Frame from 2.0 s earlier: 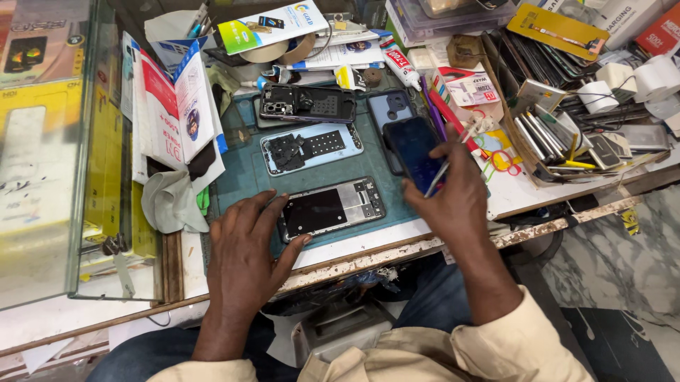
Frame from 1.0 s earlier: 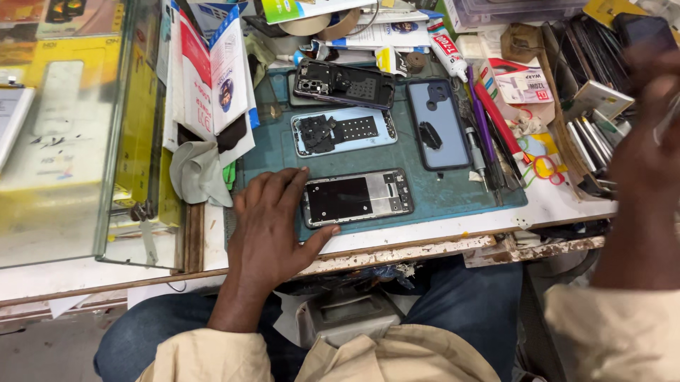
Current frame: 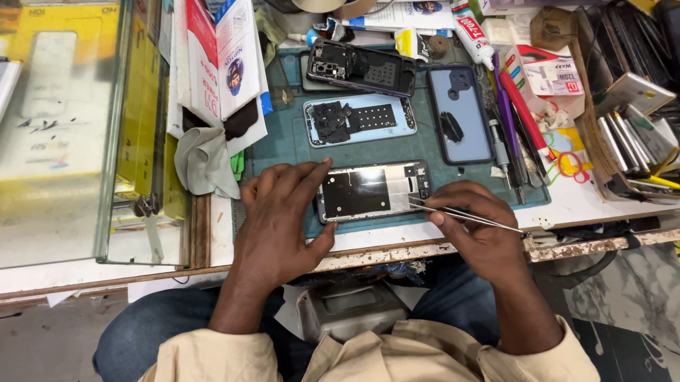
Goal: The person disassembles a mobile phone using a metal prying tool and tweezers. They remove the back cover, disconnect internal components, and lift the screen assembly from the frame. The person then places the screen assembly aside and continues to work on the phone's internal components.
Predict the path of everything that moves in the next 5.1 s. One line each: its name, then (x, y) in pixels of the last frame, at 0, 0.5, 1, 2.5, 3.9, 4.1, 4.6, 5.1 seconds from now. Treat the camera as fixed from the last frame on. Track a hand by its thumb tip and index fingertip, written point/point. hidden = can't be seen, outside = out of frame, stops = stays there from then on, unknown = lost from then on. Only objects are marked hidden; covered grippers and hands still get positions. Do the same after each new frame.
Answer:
metal tweezers: (467, 216) (490, 218) (491, 219) (437, 223) (411, 228) (389, 231) (380, 238) (387, 221)
left hand: (331, 233)/(323, 161) (327, 233)/(331, 164) (330, 233)/(334, 168) (331, 234)/(335, 167) (323, 233)/(333, 167) (305, 229)/(332, 165) (301, 226)/(314, 142) (313, 238)/(305, 140)
right hand: (434, 218)/(434, 203) (457, 218)/(461, 209) (459, 220)/(465, 213) (403, 228)/(414, 217) (379, 232)/(391, 222) (356, 236)/(370, 225) (346, 236)/(356, 227) (356, 224)/(363, 213)

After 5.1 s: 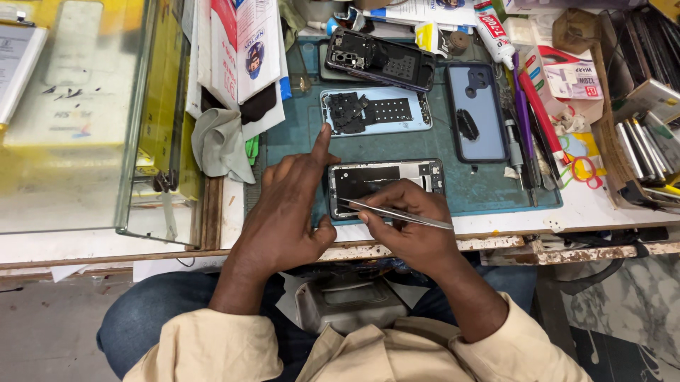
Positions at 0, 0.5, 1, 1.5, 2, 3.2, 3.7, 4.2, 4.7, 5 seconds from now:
metal tweezers: (395, 213) (386, 215) (385, 216) (388, 218) (401, 191) (374, 191) (377, 186) (376, 183) (384, 174) (379, 172)
left hand: (321, 226)/(319, 126) (326, 228)/(320, 127) (327, 226)/(320, 128) (326, 226)/(322, 129) (326, 224)/(315, 126) (328, 224)/(313, 123) (329, 228)/(301, 117) stops
right hand: (363, 215)/(371, 204) (352, 217)/(362, 206) (351, 217)/(360, 207) (353, 219)/(364, 212) (365, 193)/(376, 185) (343, 184)/(356, 180) (344, 183)/(357, 178) (345, 178)/(358, 175) (349, 171)/(360, 170) (345, 174)/(358, 169)

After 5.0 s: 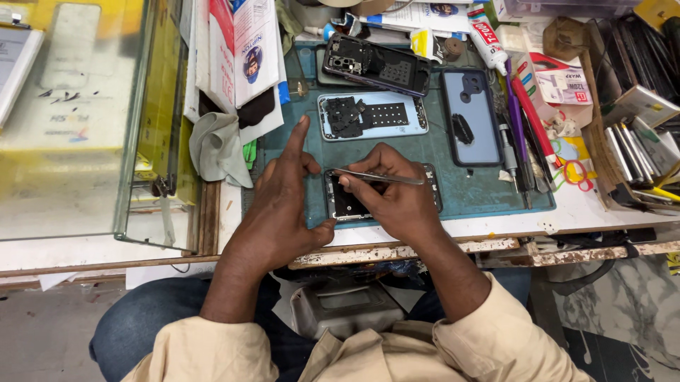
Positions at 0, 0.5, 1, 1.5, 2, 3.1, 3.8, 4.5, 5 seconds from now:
black and silver phone frame: (382, 193) (382, 193) (383, 193) (385, 193) (385, 195) (388, 195) (392, 200) (392, 177) (384, 188)
metal tweezers: (378, 177) (378, 153) (450, 161) (486, 164) (500, 204) (533, 203) (482, 199) hidden hidden
left hand: (329, 232)/(300, 119) (328, 226)/(329, 174) (330, 231)/(327, 199) (345, 233)/(328, 201) (352, 226)/(328, 206) (358, 234)/(340, 176) (357, 240)/(357, 175) (331, 190)/(335, 141) (323, 198)/(338, 182)
right hand: (344, 179)/(357, 174) (345, 165)/(356, 162) (415, 163)/(429, 163) (445, 165)/(460, 164) (454, 204)/(470, 203) (510, 195)/(518, 208) (455, 202)/(473, 165) (446, 177)/(459, 157) (431, 187)/(436, 177)

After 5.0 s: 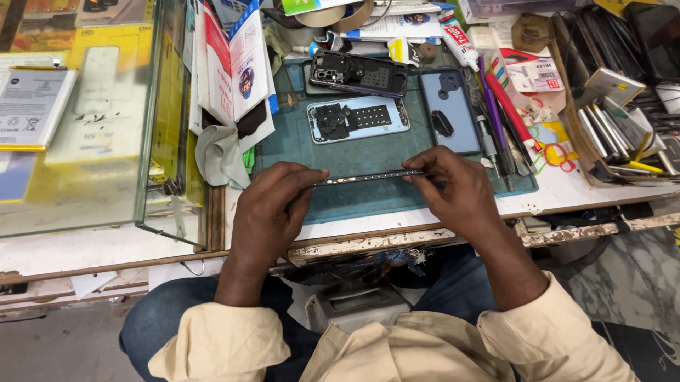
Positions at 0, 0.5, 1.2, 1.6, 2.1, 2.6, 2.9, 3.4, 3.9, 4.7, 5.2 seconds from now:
black and silver phone frame: (368, 177) (371, 179) (378, 184) (382, 195) (338, 149) (340, 153) (342, 160) (344, 183) (339, 173) (357, 192) (355, 192)
flat dark brush-like tool: (513, 144) (513, 144) (513, 144) (513, 144) hidden hidden hidden (537, 98) (420, 158) (380, 171) (354, 164)
left hand: (312, 189)/(322, 172) (314, 191)/(324, 176) (317, 214)/(325, 171) (328, 220)/(335, 198) (313, 185)/(311, 183) (317, 185)/(316, 178) (317, 188)/(316, 179) (311, 172)/(316, 175) (311, 151)/(311, 159) (336, 166)/(332, 175) (335, 168)/(330, 178)
right hand: (414, 175)/(417, 165) (417, 176)/(420, 165) (442, 188)/(441, 179) (446, 190)/(449, 177) (481, 123)/(485, 106) (493, 132)/(497, 125) (483, 141)/(499, 135) (539, 121)/(558, 100) (428, 175)/(424, 144) (391, 182)/(374, 156) (372, 178)/(354, 156)

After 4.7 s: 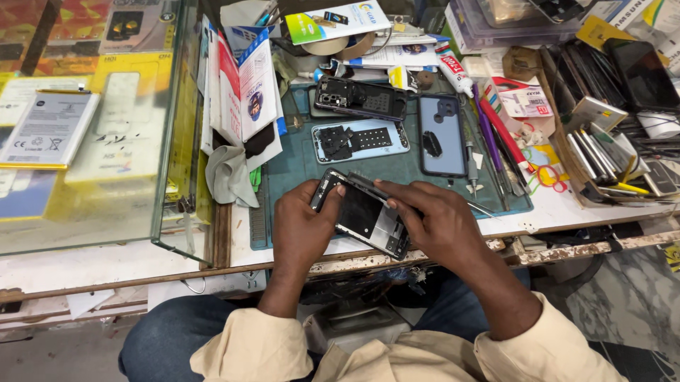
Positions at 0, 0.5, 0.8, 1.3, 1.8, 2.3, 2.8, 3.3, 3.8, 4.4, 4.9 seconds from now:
black and silver phone frame: (361, 213) (359, 213) (363, 214) (363, 214) (363, 214) (360, 211) (362, 215) (362, 215) (362, 215) (362, 213) (356, 199)
flat dark brush-like tool: (385, 193) (358, 186) (391, 199) (411, 210) (394, 202) (355, 186) (397, 203) (413, 212) (403, 205) (447, 222) (427, 218)
left hand: (341, 187)/(337, 196) (341, 190)/(335, 199) (341, 191)/(335, 201) (341, 190)/(336, 200) (340, 192)/(333, 201) (340, 192)/(334, 200) (341, 193)/(335, 199) (340, 193)/(332, 203) (339, 194)/(332, 203) (343, 188)/(339, 197) (349, 171)/(340, 175)
right hand: (395, 203)/(379, 179) (376, 200)/(360, 178) (403, 211)/(388, 190) (419, 221)/(406, 201) (408, 216)/(394, 196) (371, 201)/(358, 180) (409, 221)/(397, 198) (422, 223)/(411, 204) (414, 215)/(402, 198) (460, 231)/(447, 215) (441, 223)/(427, 216)

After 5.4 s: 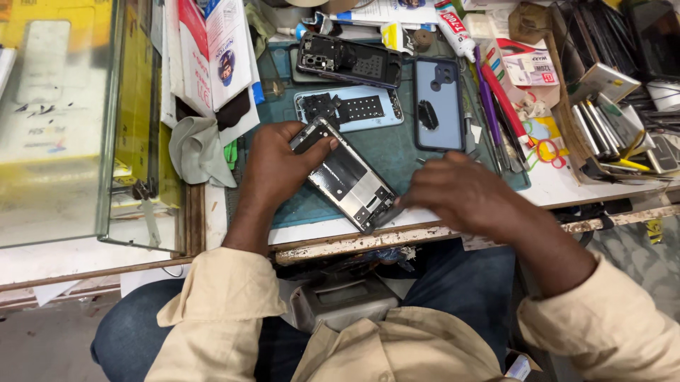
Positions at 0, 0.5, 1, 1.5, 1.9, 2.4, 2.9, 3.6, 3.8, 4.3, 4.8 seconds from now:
black and silver phone frame: (343, 174) (344, 175) (343, 175) (341, 174) (348, 161) (348, 185) stops
flat dark brush-like tool: (402, 206) (398, 210) (393, 213) (449, 163) (462, 182) (430, 200) (426, 199) (411, 200) (374, 205) (347, 210) (337, 211)
left hand: (334, 144)/(326, 142) (331, 144)/(323, 144) (332, 143)/(324, 144) (326, 142)/(317, 148) (319, 142)/(320, 145) (329, 203)/(308, 186) (331, 197)/(318, 160) (328, 200)/(328, 160) stops
right hand: (422, 201)/(405, 202) (425, 206)/(407, 203) (417, 207)/(400, 203) (454, 165)/(452, 157) (465, 185)/(462, 175) (440, 207)/(432, 193) (443, 207)/(427, 194) (432, 207)/(409, 195) (407, 212)/(380, 203) (377, 216)/(359, 207) (367, 213)/(349, 207)

